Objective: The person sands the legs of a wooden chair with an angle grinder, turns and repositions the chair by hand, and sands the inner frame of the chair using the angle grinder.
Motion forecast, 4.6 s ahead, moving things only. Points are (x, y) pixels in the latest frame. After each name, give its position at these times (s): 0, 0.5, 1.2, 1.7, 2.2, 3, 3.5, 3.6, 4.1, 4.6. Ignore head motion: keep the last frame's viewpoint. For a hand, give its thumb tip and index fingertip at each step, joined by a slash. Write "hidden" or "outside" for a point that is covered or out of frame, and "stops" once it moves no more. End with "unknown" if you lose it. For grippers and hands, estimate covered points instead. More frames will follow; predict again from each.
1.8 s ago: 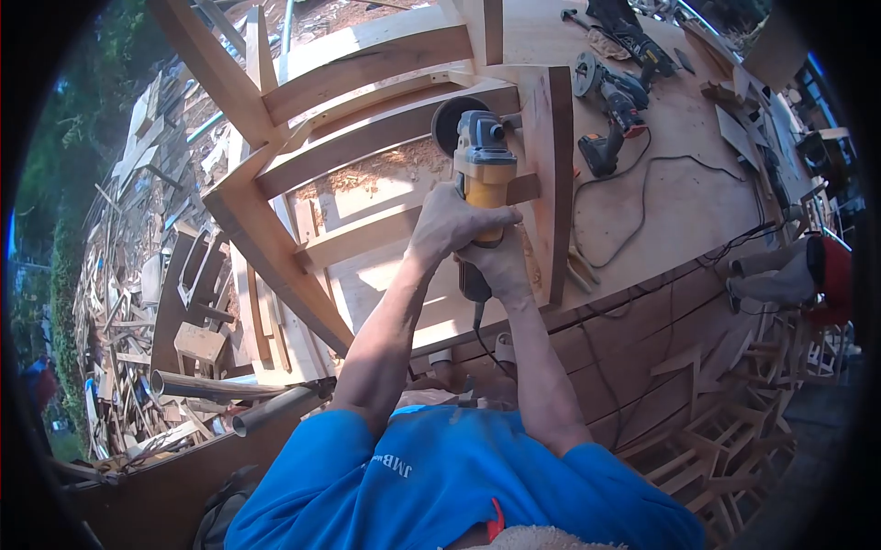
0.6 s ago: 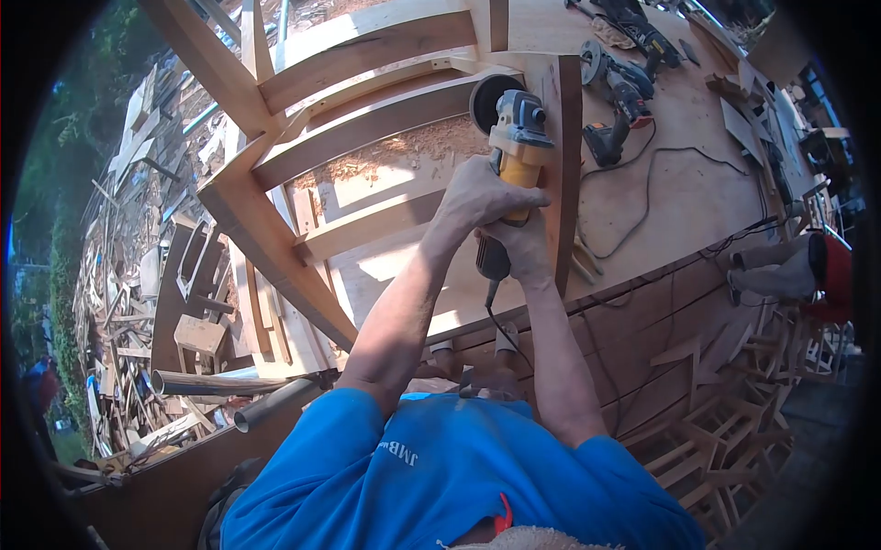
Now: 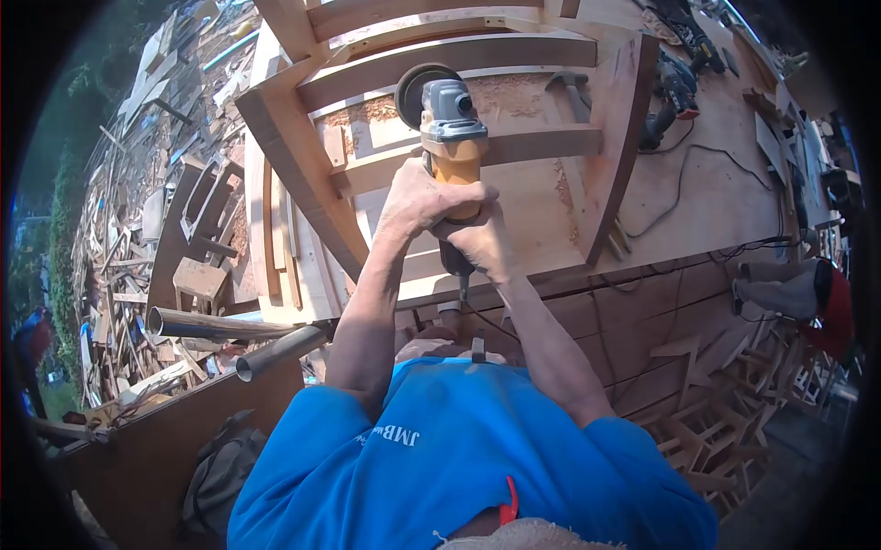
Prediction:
yellow and grey angle grinder: (454, 154) (585, 167) (660, 227) (625, 180) (406, 161) (524, 144) (535, 137) (504, 139) (375, 158) (446, 133)
left hand: (493, 190)/(467, 173) (514, 267)/(509, 254) (549, 381)/(555, 370) (523, 287)/(516, 251) (448, 187)/(431, 171) (554, 179)/(518, 156) (560, 172)/(522, 148) (531, 174)/(492, 152) (411, 179)/(389, 161) (482, 164)/(450, 147)
right hand: (429, 222)/(441, 195) (565, 106)/(582, 81) (668, 187)/(677, 171) (571, 234)/(586, 212) (419, 229)/(436, 189) (501, 203)/(521, 175) (508, 192)/(530, 170) (486, 199)/(510, 173) (397, 216)/(411, 176) (452, 199)/(468, 159)

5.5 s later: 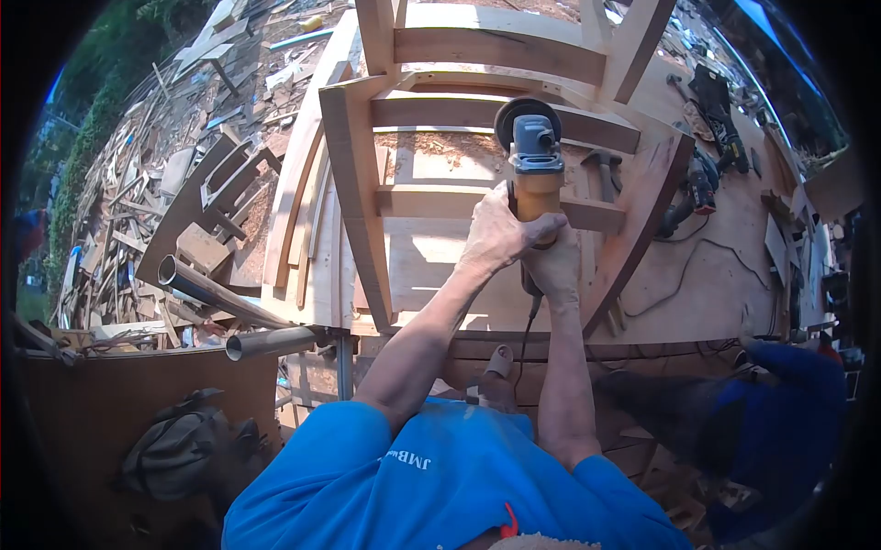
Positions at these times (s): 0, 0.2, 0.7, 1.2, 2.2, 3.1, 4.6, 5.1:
yellow and grey angle grinder: (537, 183) (475, 174) (430, 174) (592, 193) (566, 251) (537, 352) (404, 313) (392, 262)
left hand: (559, 221)/(530, 198) (504, 210)/(479, 190) (461, 204)/(445, 186) (611, 234)/(587, 204) (512, 363)/(515, 329) unknown
right hand: (509, 241)/(535, 217) (465, 238)/(488, 206) (434, 238)/(457, 201) (550, 244)/(579, 225) (513, 315)/(534, 280) (527, 416)/(539, 372) (453, 346)/(443, 292) (449, 311)/(439, 246)

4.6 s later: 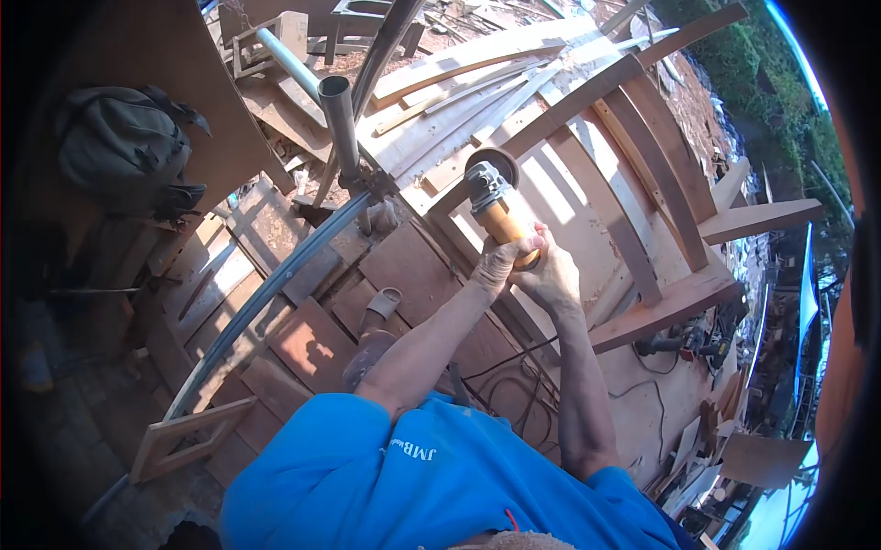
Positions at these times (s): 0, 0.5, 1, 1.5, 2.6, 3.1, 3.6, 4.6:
yellow and grey angle grinder: (497, 213) (550, 170) (602, 124) (622, 112) (455, 251) (477, 239) (537, 172) (616, 112)
left hand: (538, 242)/(536, 228) (596, 208)/(588, 192) (644, 172)/(634, 164) (655, 161)/(645, 155) (489, 280)/(490, 261) (507, 267)/(510, 244) (576, 208)/(574, 193) (652, 151)/(641, 151)
right hand: (509, 271)/(533, 228) (557, 238)/(582, 196) (591, 187)/(616, 158) (600, 165)/(619, 149) (466, 296)/(488, 262) (484, 290)/(507, 255) (536, 237)/(565, 196) (591, 164)/(617, 143)

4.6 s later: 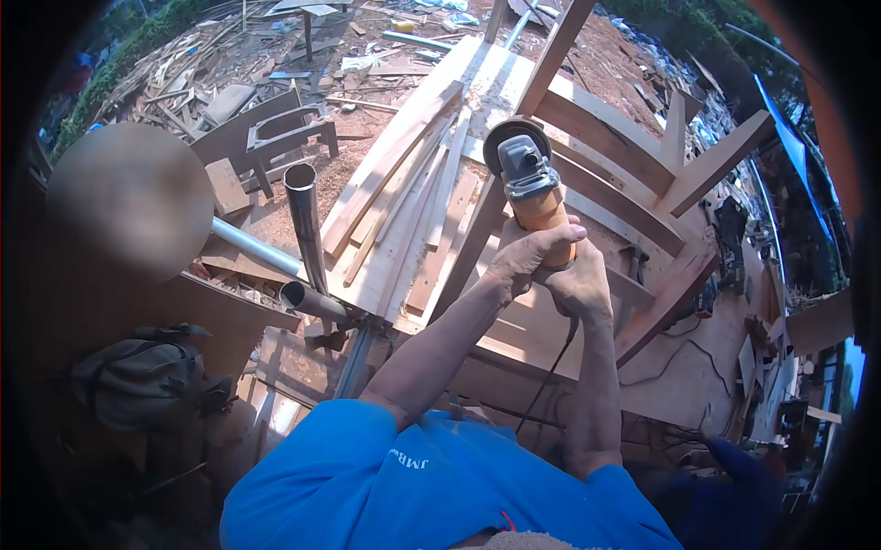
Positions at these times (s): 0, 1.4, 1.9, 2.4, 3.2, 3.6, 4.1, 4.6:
yellow and grey angle grinder: (535, 198) (469, 331) (463, 360) (467, 373) (469, 364) (456, 361) (470, 355) (454, 369)
left hand: (582, 231)/(574, 220) (501, 351)/(498, 332) (491, 377)/(488, 358) (493, 388)/(491, 370) (496, 382)/(493, 361) (484, 378)/(483, 359) (495, 378)/(494, 358) (477, 384)/(480, 365)
right hand: (532, 269)/(549, 223) (490, 368)/(497, 330) (482, 391)/(488, 357) (484, 404)/(491, 373) (489, 394)/(494, 360) (482, 391)/(487, 359) (482, 389)/(495, 357) (483, 398)/(488, 368)

